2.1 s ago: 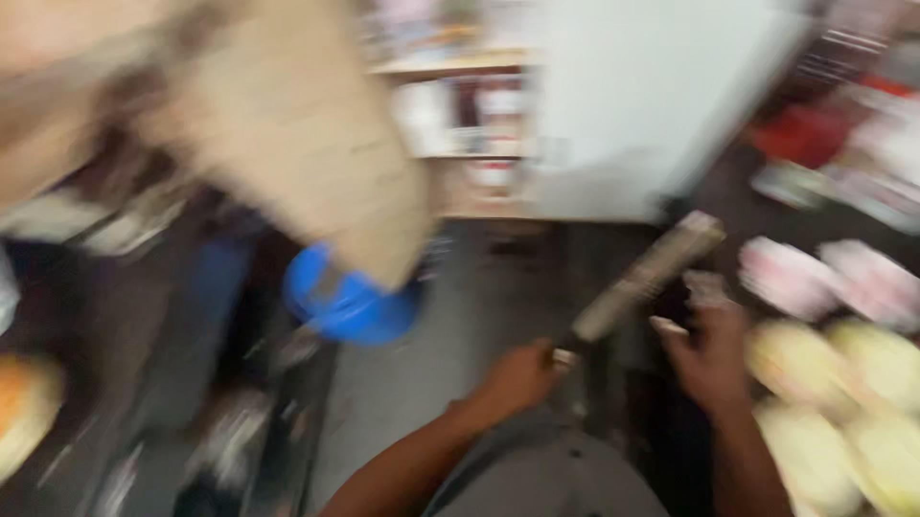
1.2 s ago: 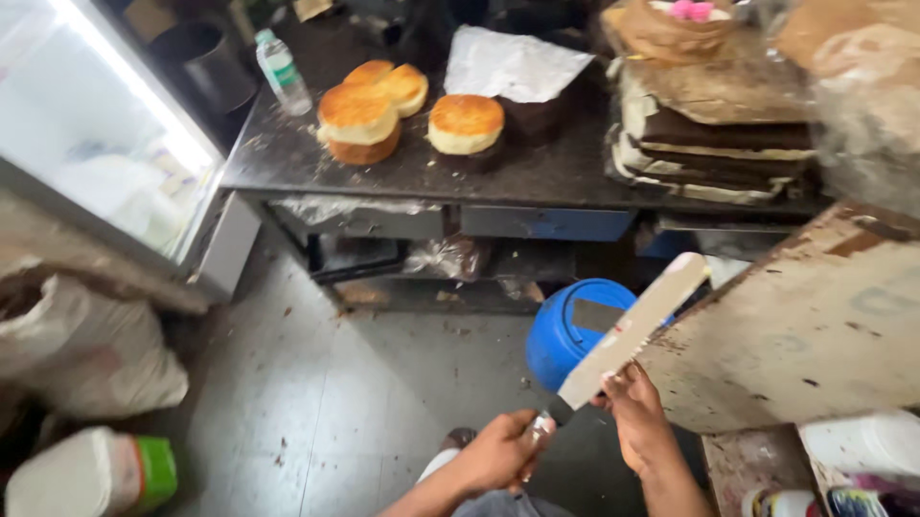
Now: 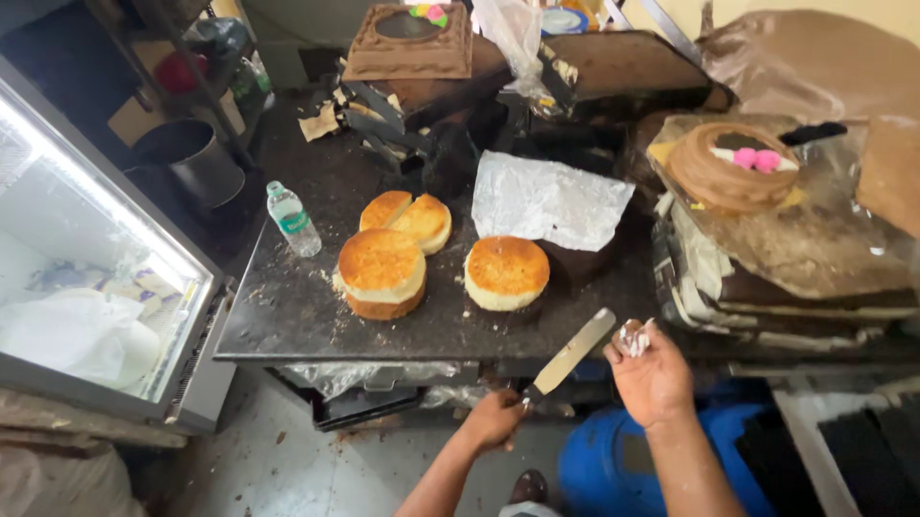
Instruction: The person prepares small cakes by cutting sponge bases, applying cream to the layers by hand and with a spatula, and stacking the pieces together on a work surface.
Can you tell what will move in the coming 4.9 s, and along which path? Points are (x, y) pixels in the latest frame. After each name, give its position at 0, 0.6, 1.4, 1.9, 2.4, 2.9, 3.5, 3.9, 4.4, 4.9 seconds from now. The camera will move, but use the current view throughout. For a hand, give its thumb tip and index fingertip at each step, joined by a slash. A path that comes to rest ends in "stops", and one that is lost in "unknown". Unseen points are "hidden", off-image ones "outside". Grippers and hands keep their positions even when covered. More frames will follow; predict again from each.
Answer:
long metal spatula: (565, 359) (577, 329) stops
left hand: (526, 408)/(520, 412) (515, 358)/(491, 330) (334, 41)/(323, 14) (241, 46)/(210, 4) (169, 100)/(122, 55) (297, 427)/(309, 392) outside outside outside outside
right hand: (657, 330)/(646, 347) (605, 331)/(607, 317) (579, 400)/(583, 394) (587, 466)/(588, 456) (539, 503)/(537, 486) outside/(453, 515) outside outside outside outside

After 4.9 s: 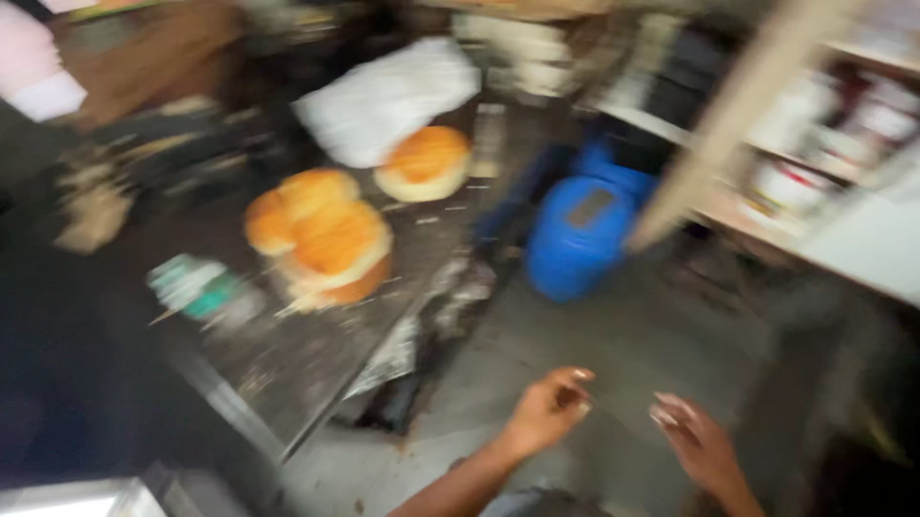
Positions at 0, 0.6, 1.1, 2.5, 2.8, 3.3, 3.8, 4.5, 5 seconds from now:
left hand: (583, 408)/(586, 379) (738, 427)/(739, 379) outside outside outside outside outside outside outside
right hand: (661, 418)/(657, 393) (815, 499)/(813, 488) outside outside outside outside outside outside outside

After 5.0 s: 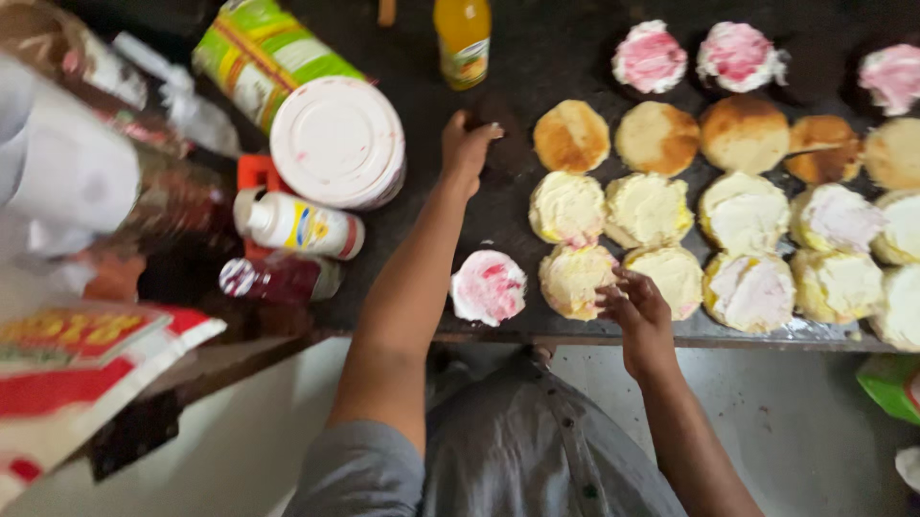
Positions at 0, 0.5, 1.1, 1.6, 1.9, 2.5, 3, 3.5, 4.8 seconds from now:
plain chocolate sponge round: (497, 135) (408, 351) (480, 374) hidden hidden hidden hidden hidden hidden
left hand: (496, 133)/(487, 122) (465, 280)/(446, 265) (461, 300)/(452, 291) (679, 428)/(693, 407) (769, 408)/(756, 411) outside outside outside outside
right hand: (615, 297)/(616, 276) (496, 269)/(494, 236) (479, 361)/(477, 307) outside unknown

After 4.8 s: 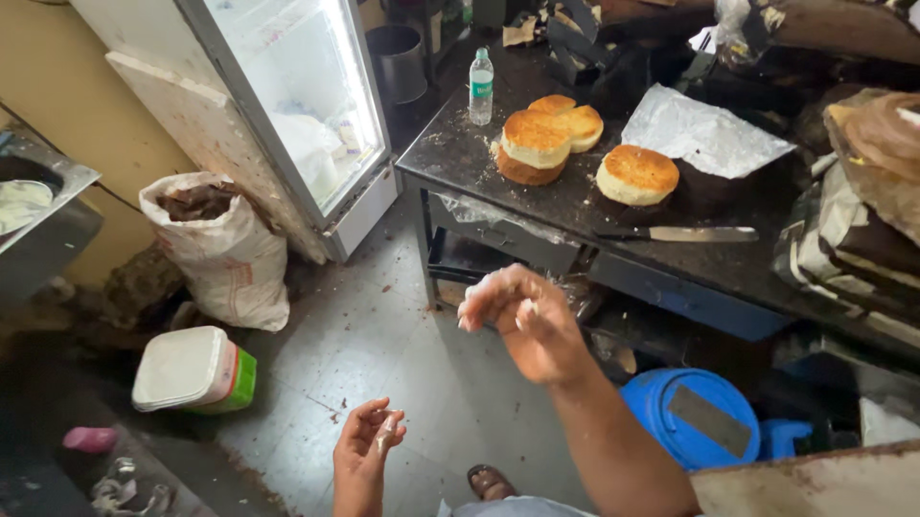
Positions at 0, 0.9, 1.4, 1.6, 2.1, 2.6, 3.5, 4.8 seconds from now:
left hand: (390, 424)/(385, 405) (417, 383)/(411, 369) (421, 381)/(414, 370) (434, 380)/(427, 367) (442, 356)/(438, 343) (429, 378)/(422, 366) outside outside
right hand: (530, 315)/(490, 296) (588, 208)/(563, 215) (573, 196)/(553, 203) (613, 184)/(584, 189) (613, 183)/(571, 194) (508, 266)/(478, 275) outside outside

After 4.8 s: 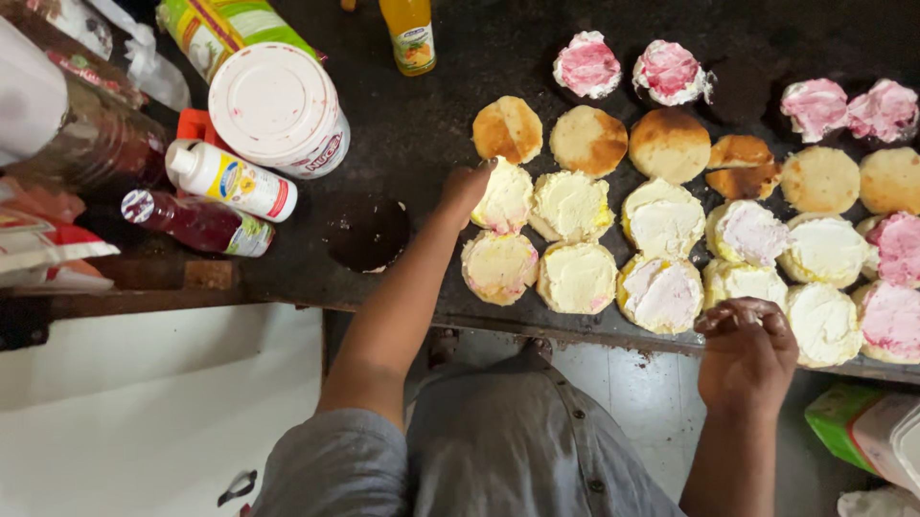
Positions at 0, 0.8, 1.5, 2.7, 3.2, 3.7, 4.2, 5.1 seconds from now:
vanilla layer with yellow cream: (502, 195) (501, 190) (478, 257) (478, 257) (478, 257) hidden hidden hidden
golden-brown sponge round: (507, 129) (507, 129) (507, 129) (493, 190) (507, 201) (509, 270) (529, 282) (528, 259)
left hand: (491, 162)/(488, 181) (472, 165)/(504, 169) (446, 229)/(455, 230) (455, 223)/(471, 223) (454, 206)/(489, 212) (469, 260)/(471, 253) (530, 255)/(531, 229) (527, 271)/(524, 244)
right hand: (744, 321)/(740, 314) (703, 297)/(697, 286) (673, 263)/(666, 253) (498, 228)/(481, 175) (512, 242)/(505, 182) (508, 305)/(519, 236) (552, 323)/(575, 301) (551, 289)/(568, 262)

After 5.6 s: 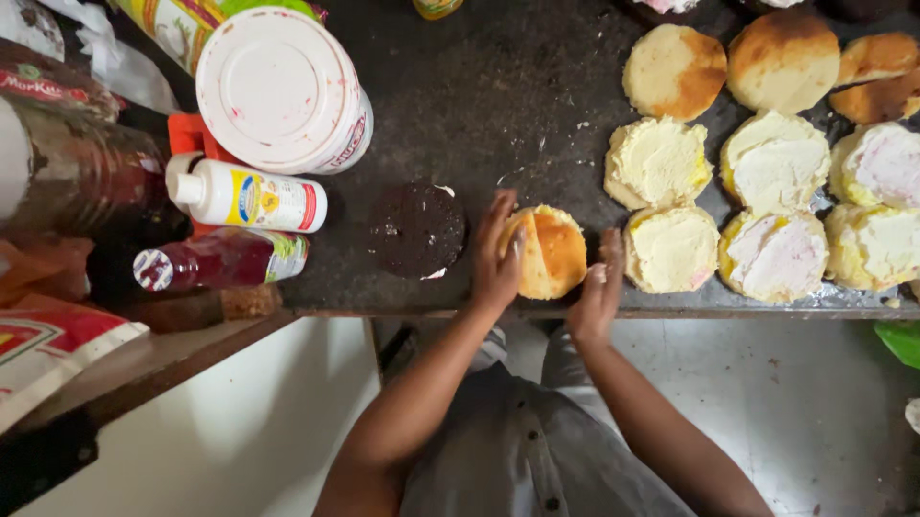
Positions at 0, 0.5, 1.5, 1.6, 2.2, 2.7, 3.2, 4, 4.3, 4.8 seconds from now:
golden-brown sponge round: (545, 251) (546, 238) (539, 239) (541, 246) (429, 149) stops
chocolate layer with pink and white cream: (671, 37) (671, 37) (671, 37) (671, 37) (671, 37) (671, 37) (770, 26) outside stops
plain chocolate sponge round: (871, 14) (871, 14) (871, 14) (871, 14) (871, 14) (871, 14) (871, 14) (871, 14) (857, 58) outside
left hand: (521, 236)/(501, 201) (514, 224)/(513, 199) (503, 293)/(500, 280) (502, 271)/(516, 266) (511, 184)/(514, 164) (548, 22)/(550, 40) (552, 69)/(546, 69) (579, 74)/(580, 65) (587, 97)/(594, 55) (617, 86)/(628, 32)
right hand: (593, 260)/(603, 225) (583, 243)/(593, 213) (572, 268)/(591, 236) (566, 264)/(588, 230) (608, 199)/(606, 169) (754, 163)/(764, 141) (701, 23)/(704, 41) outside (803, 80)/(811, 61) (819, 50)/(822, 5)

